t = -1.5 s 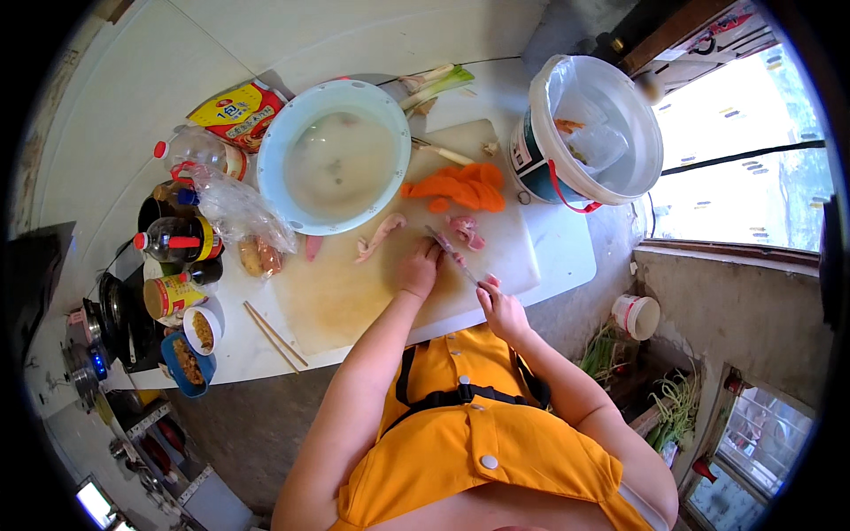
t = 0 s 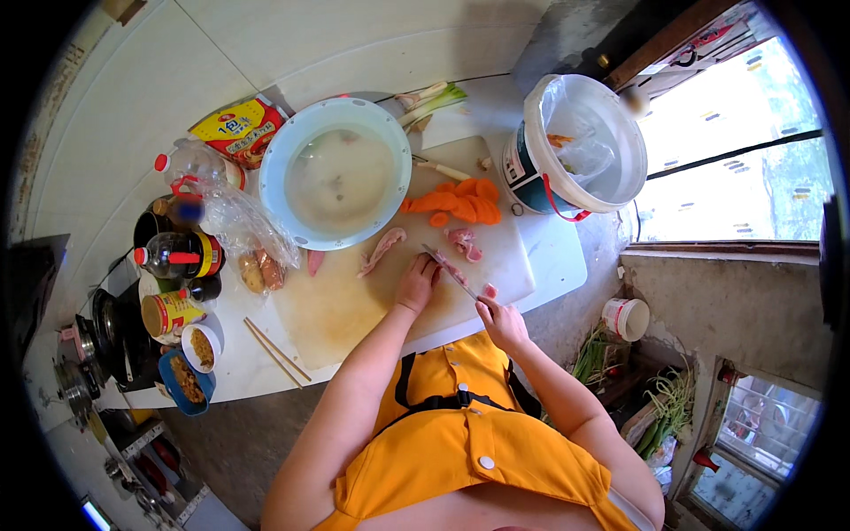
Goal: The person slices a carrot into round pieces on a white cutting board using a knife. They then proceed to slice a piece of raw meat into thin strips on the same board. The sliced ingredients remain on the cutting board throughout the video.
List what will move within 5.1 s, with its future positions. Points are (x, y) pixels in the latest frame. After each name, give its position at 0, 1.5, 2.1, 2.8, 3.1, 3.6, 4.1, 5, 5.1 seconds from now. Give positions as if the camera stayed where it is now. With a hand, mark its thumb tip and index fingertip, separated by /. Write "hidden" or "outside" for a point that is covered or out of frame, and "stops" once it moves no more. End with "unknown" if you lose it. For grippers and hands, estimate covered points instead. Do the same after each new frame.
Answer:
steel kitchen knife: (454, 275) (458, 274) (448, 278) (437, 269) (453, 280) (446, 283) (438, 274) (461, 272) (467, 267)
right hand: (478, 305)/(481, 299) (482, 305)/(485, 299) (471, 309)/(477, 304) (459, 297)/(467, 289) (479, 308)/(483, 304) (473, 313)/(475, 308) (464, 304)/(469, 298) (484, 301)/(484, 297) (487, 295)/(487, 292)

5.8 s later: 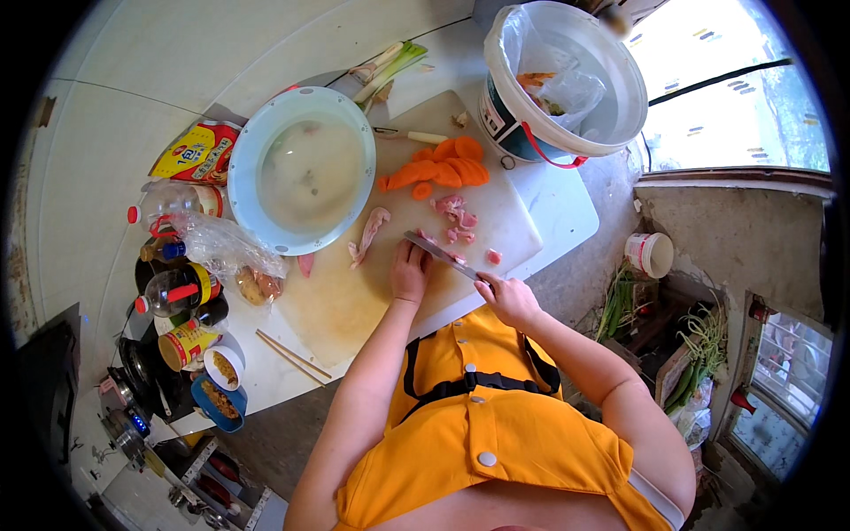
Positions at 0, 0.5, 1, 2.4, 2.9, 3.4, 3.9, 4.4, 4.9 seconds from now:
steel kitchen knife: (445, 256) (411, 237) (449, 249) (451, 243) (444, 260) (417, 242) (438, 254) (443, 237) (443, 261)
right hand: (478, 284)/(482, 279) (441, 264)/(450, 255) (483, 273)/(484, 269) (469, 261)/(472, 256) (479, 290)/(484, 284) (448, 268)/(453, 263) (470, 279)/(475, 272) (477, 264)/(479, 261) (477, 289)/(482, 284)

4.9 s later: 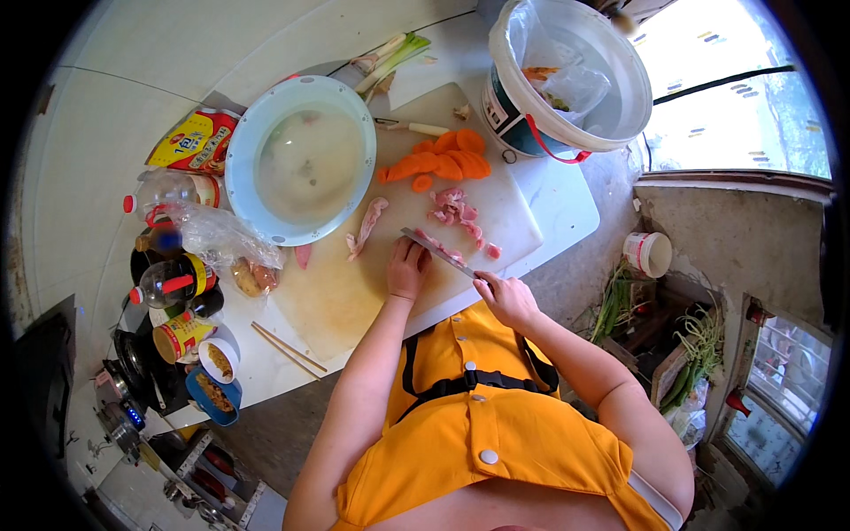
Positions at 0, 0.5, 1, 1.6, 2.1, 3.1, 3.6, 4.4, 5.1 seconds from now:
steel kitchen knife: (442, 255) (410, 231) (441, 250) (431, 251) (435, 254) (433, 251) (432, 257) (409, 239) (439, 250)
right hand: (476, 283)/(481, 279) (444, 259)/(448, 254) (475, 276)/(478, 271) (468, 278)/(471, 274) (469, 284)/(475, 277) (467, 277)/(472, 269) (471, 287)/(475, 281) (440, 267)/(448, 262) (472, 275)/(476, 272)

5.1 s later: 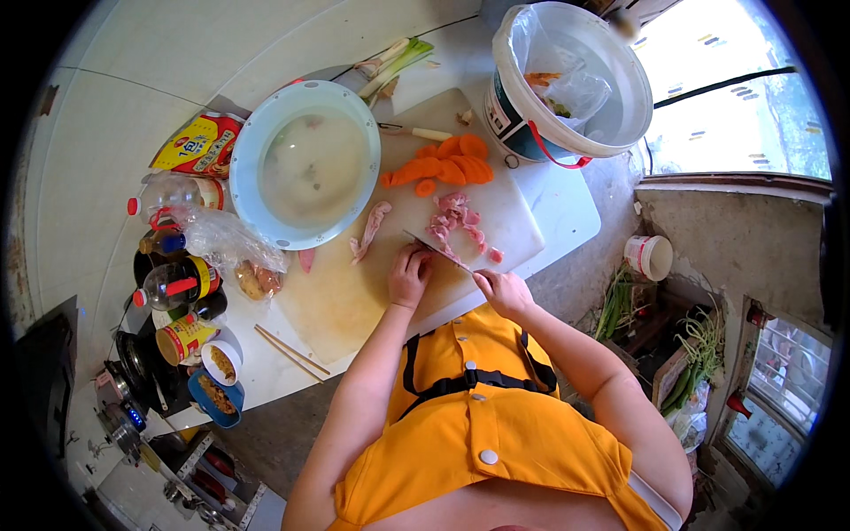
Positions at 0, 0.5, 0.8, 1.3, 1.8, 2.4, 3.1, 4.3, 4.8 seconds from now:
steel kitchen knife: (441, 254) (435, 261) (437, 263) (405, 245) (437, 260) (435, 265) (424, 257) (439, 244) (433, 264)
right hand: (474, 278)/(478, 275) (472, 289)/(477, 287) (472, 292)/(477, 289) (436, 271)/(445, 261) (471, 283)/(476, 279) (474, 291)/(480, 289) (457, 283)/(464, 278) (474, 264)/(477, 265) (472, 288)/(478, 288)

